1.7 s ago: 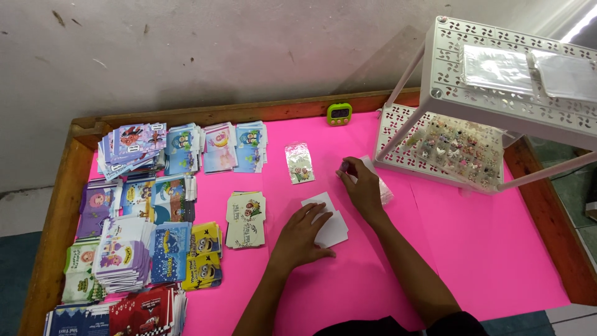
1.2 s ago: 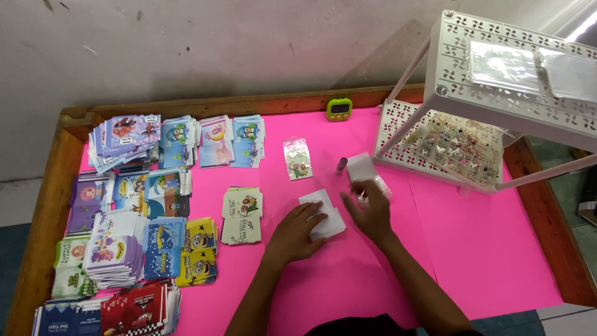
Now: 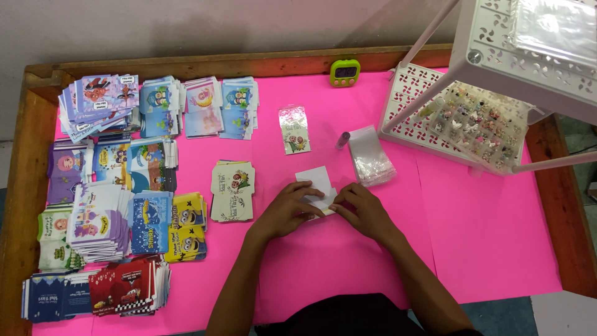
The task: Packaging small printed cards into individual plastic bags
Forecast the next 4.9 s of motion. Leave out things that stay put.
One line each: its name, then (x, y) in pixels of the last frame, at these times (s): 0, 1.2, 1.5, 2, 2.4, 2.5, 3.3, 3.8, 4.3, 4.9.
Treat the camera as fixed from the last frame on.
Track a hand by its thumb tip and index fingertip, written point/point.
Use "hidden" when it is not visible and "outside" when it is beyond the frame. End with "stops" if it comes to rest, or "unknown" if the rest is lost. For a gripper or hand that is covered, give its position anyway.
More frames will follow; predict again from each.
left hand: (313, 217)/(323, 216) (314, 218)/(323, 216) (314, 218)/(323, 216) (315, 219)/(322, 215) (312, 220)/(321, 215) (312, 220)/(322, 215) (307, 220)/(320, 216) (306, 220)/(320, 200) (305, 220)/(317, 215) (304, 220)/(317, 215)
right hand: (332, 207)/(335, 204) (334, 209)/(336, 203) (334, 211)/(334, 202) (333, 211)/(334, 202) (335, 211)/(335, 202) (336, 212)/(335, 203) (322, 223)/(328, 236) (314, 225)/(321, 234) (330, 220)/(337, 229) (322, 223)/(328, 232)

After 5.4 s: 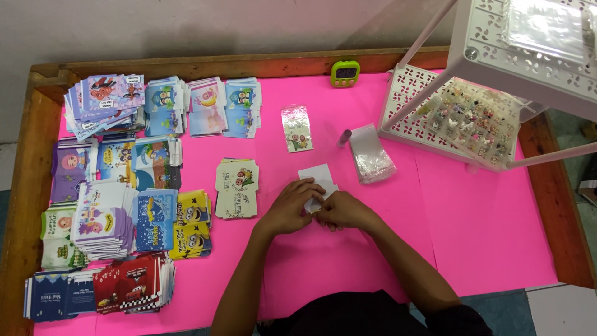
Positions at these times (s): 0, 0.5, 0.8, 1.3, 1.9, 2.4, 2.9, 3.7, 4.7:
white paper envelope card with cartoon print: (319, 189) (320, 190) (320, 191) (319, 190) (321, 191) (312, 192) (313, 202) stops
left hand: (310, 217)/(321, 202) (309, 216)/(321, 204) (309, 217)/(321, 204) (310, 217)/(321, 203) (313, 217)/(327, 197) (316, 197)/(315, 187) (317, 199)/(324, 183) (316, 197)/(325, 191) (327, 206)/(328, 191)
right hand: (317, 219)/(323, 226) (333, 214)/(343, 221) (346, 211)/(354, 218) (319, 218)/(328, 225) (351, 207)/(358, 213) (334, 193)/(334, 177) (330, 205)/(329, 182) (344, 199)/(335, 190) (337, 206)/(332, 193)

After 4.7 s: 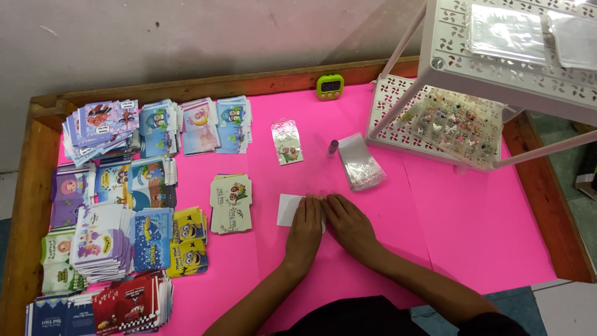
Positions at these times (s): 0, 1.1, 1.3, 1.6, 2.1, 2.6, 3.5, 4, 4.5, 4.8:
left hand: (318, 215)/(318, 200) (343, 222)/(347, 215) (347, 224)/(345, 220) (339, 214)/(340, 215) (280, 186)/(270, 164) (316, 212)/(311, 201) (314, 218)/(308, 210) (313, 214)/(306, 202) (320, 216)/(310, 202) (322, 218)/(308, 204)
right hand: (328, 214)/(322, 202) (330, 232)/(324, 222) (330, 228)/(326, 224) (328, 223)/(328, 225) (331, 219)/(320, 203) (335, 214)/(325, 204) (308, 200)/(318, 210) (314, 200)/(323, 209) (329, 204)/(335, 209) (321, 198)/(328, 203)

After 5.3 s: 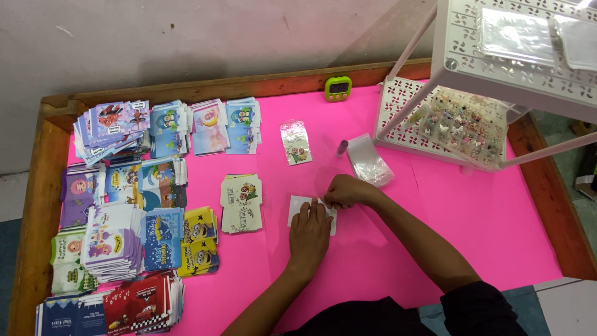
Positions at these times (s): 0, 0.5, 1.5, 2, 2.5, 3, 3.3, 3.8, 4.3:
white paper envelope card with cartoon print: (312, 215) (312, 217) (330, 231) (331, 232) (334, 228) (329, 230) (330, 231) (326, 232) (318, 226)
left hand: (332, 217)/(321, 206) (330, 217)/(322, 203) (327, 212)/(326, 211) (319, 220)/(316, 219) (318, 224)/(314, 223) (325, 214)/(325, 212) (328, 214)/(324, 211) (323, 205)/(321, 205) (308, 195)/(310, 200)
right hand: (326, 200)/(332, 207) (344, 194)/(345, 198) (330, 206)/(328, 203) (330, 204)/(329, 204) (334, 199)/(333, 202) (330, 202)/(331, 205) (331, 202)/(329, 203) (327, 209)/(325, 208) (334, 210)/(332, 207)

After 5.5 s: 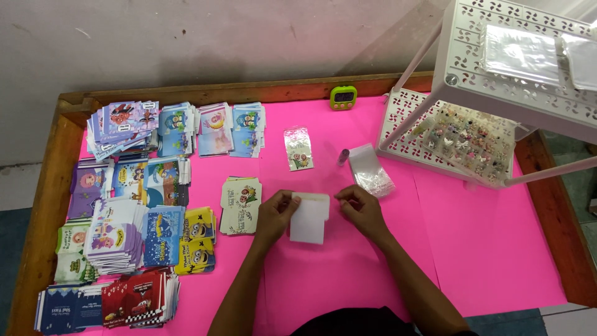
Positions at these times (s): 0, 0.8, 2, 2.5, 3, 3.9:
white paper envelope card with cartoon print: (309, 217) (319, 197) (330, 203) (330, 204) (330, 204) (331, 198)
left hand: (298, 199)/(299, 198) (310, 205)/(312, 195) (315, 211)/(312, 197) (315, 210)/(312, 197) (317, 211)/(324, 201) (317, 207)/(323, 199)
right hand: (340, 202)/(337, 196) (326, 209)/(328, 204) (333, 202)/(345, 185) (331, 201)/(342, 186) (333, 201)/(344, 186) (327, 211)/(335, 185)

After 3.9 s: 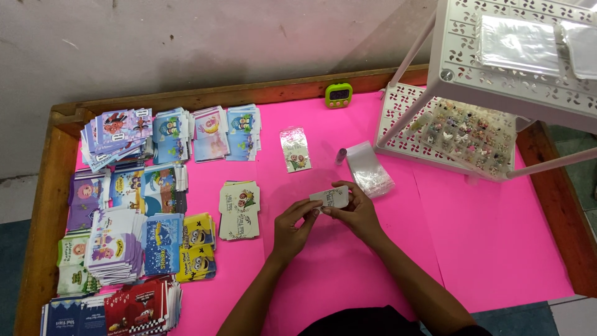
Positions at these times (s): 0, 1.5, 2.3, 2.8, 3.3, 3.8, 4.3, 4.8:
white paper envelope card with cartoon print: (329, 199) (327, 199) (320, 193) (333, 217) (323, 220) (323, 231) (323, 231) (306, 216)
left hand: (316, 209)/(321, 201) (315, 208)/(318, 199) (307, 205)/(310, 195) (316, 214)/(322, 215) (312, 209)/(312, 205) (318, 211)/(318, 212) (313, 210)/(314, 212) (294, 201)/(295, 202)
right hand: (326, 212)/(334, 185) (321, 217)/(328, 191) (336, 202)/(343, 181) (336, 199)/(325, 214) (325, 219)/(324, 209) (322, 217)/(320, 214) (322, 219)/(323, 220) (335, 205)/(333, 205)

